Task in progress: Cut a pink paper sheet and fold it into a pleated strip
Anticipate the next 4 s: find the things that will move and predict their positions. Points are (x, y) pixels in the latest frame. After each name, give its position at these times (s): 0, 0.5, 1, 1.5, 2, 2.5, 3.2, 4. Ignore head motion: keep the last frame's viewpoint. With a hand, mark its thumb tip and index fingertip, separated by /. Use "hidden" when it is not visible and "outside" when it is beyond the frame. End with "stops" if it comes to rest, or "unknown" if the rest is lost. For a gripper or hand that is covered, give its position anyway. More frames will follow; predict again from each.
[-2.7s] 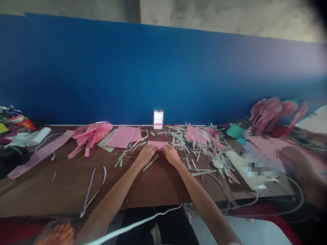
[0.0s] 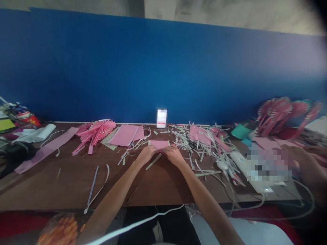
left hand: (159, 151)/(161, 152) (159, 152)/(161, 151) (159, 152)/(162, 152) (159, 153)/(161, 151) (161, 154)/(161, 151) (159, 153)/(160, 150) (152, 150)/(157, 148) (152, 151)/(159, 148)

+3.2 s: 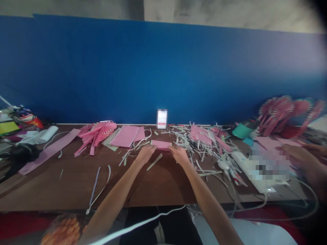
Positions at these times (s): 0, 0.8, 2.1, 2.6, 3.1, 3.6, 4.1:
left hand: (153, 151)/(158, 148) (153, 152)/(160, 148) (159, 153)/(159, 154) (154, 151)/(159, 149) (156, 151)/(159, 150) (152, 150)/(159, 146) (151, 145)/(153, 141)
right hand: (171, 150)/(167, 148) (169, 151)/(165, 150) (164, 152)/(164, 153) (169, 152)/(164, 150) (169, 153)/(163, 149) (173, 152)/(166, 146) (177, 150)/(171, 144)

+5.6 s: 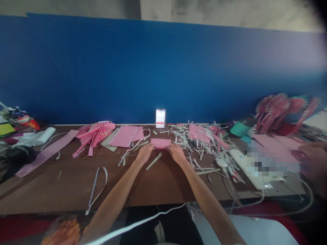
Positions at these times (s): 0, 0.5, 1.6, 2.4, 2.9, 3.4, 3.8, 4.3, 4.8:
small pink paper sheet with pale edges: (161, 144) (161, 144) (160, 144) (159, 146) (160, 146) (160, 145) (158, 142) (156, 138) (159, 145)
left hand: (155, 149)/(156, 148) (155, 148)/(156, 147) (158, 149)/(159, 149) (158, 152)/(158, 152) (157, 151)/(158, 151) (147, 149)/(155, 147) (148, 145)/(154, 142) (155, 145)/(154, 146) (155, 148)/(157, 145)
right hand: (169, 148)/(165, 148) (171, 147)/(166, 145) (167, 149)/(164, 148) (164, 150)/(163, 151) (166, 150)/(165, 151) (167, 148)/(167, 149) (168, 148)/(166, 147) (160, 153)/(156, 149) (164, 150)/(163, 144)

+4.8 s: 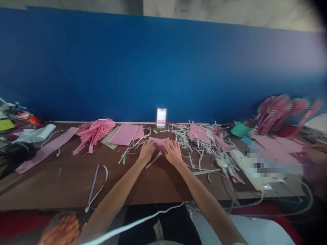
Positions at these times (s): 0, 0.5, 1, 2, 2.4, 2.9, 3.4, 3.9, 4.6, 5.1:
small pink paper sheet with pale edges: (159, 144) (160, 144) (159, 144) (160, 145) (160, 144) (160, 145) (161, 146) (160, 146) (161, 144) (161, 137)
left hand: (155, 147)/(158, 144) (155, 147)/(158, 145) (155, 148)/(157, 147) (156, 148)/(159, 146) (155, 148)/(160, 146) (156, 148)/(159, 147) (160, 151)/(161, 148) (157, 150)/(159, 148) (151, 149)/(159, 143) (147, 143)/(150, 138)
right hand: (164, 149)/(163, 143) (169, 147)/(165, 145) (167, 147)/(165, 147) (166, 147)/(163, 146) (165, 148)/(162, 147) (166, 149)/(161, 147) (164, 149)/(163, 150) (166, 150)/(161, 149) (173, 148)/(167, 146) (175, 146)/(170, 142)

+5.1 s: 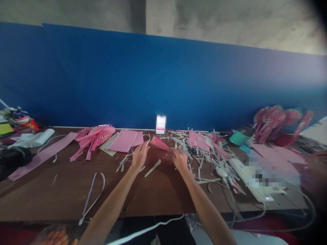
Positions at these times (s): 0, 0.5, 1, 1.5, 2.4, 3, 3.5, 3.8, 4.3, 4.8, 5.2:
small pink paper sheet with pale edges: (161, 144) (158, 141) (161, 145) (159, 152) (160, 153) (160, 153) (160, 156) (159, 155) (160, 153) (162, 143) (156, 144)
left hand: (147, 149)/(151, 145) (156, 150)/(157, 153) (152, 152)/(156, 146) (159, 158)/(159, 155) (158, 158)/(157, 156) (155, 157)/(156, 156) (156, 156)/(157, 156) (156, 157)/(159, 155) (154, 157)/(162, 153) (149, 150)/(151, 143) (158, 152)/(160, 154)
right hand: (175, 153)/(170, 149) (160, 159)/(155, 152) (167, 154)/(163, 147) (168, 157)/(163, 156) (167, 154)/(165, 154) (165, 155)/(163, 155) (162, 157)/(162, 158) (163, 157)/(163, 158) (170, 158)/(162, 153) (174, 153)/(170, 148) (160, 159)/(156, 152)

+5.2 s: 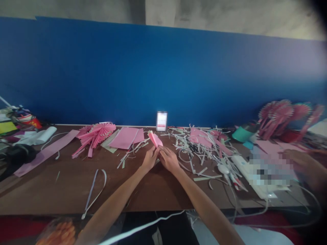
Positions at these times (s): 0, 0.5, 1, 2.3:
small pink paper sheet with pale edges: (156, 141) (160, 142) (160, 150) (160, 151)
left hand: (159, 150)/(160, 151) (151, 149)/(156, 142) (155, 153)/(159, 150) (155, 152)/(155, 151)
right hand: (160, 156)/(157, 150) (167, 151)/(165, 145) (167, 152)/(163, 151) (168, 152)/(165, 151)

